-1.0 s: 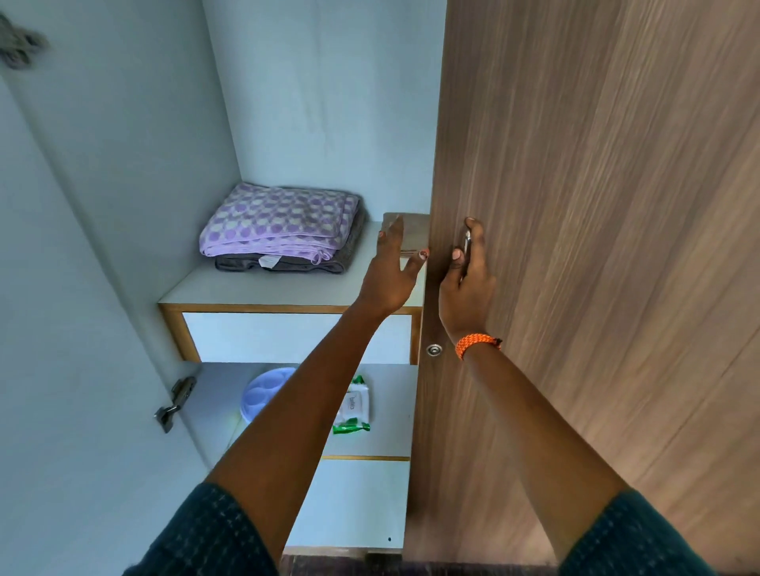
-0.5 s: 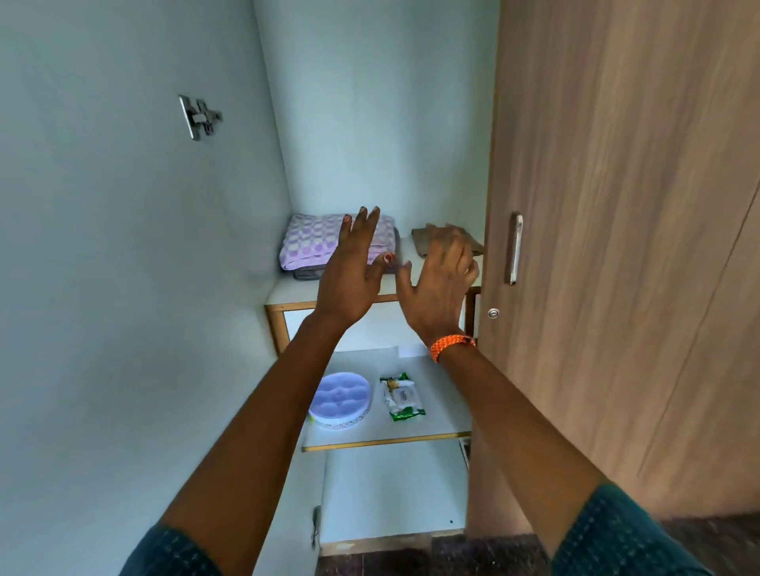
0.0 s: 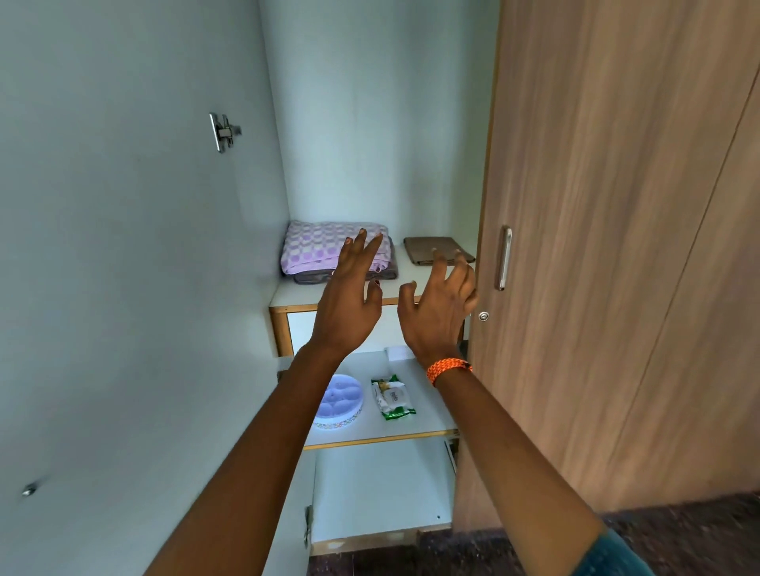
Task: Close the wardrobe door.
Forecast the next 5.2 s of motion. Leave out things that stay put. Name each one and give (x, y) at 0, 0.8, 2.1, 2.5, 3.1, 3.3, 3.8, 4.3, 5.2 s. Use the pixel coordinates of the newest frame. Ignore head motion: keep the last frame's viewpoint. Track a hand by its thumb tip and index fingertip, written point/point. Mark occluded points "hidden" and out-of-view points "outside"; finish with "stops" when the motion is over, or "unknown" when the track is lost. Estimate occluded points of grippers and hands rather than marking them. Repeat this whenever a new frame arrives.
wood-grain wardrobe door with padlock: (125, 309) (125, 309) (267, 313) (347, 250) (365, 250) (362, 250) (351, 260) (337, 261) (334, 261)
left hand: (370, 280)/(377, 232) (44, 381)/(106, 313) (209, 386)/(206, 322) (451, 332)/(428, 282) (474, 309)/(469, 258) (451, 306)/(460, 255) (442, 293)/(454, 248) (446, 282)/(453, 247) (461, 266)/(460, 230)
right hand: (412, 285)/(434, 256) (191, 422)/(251, 352) (235, 439)/(236, 367) (455, 334)/(458, 326) (486, 258)/(539, 234) (478, 247)/(538, 221) (471, 241)/(528, 208) (478, 240)/(512, 206) (487, 262)/(494, 213)

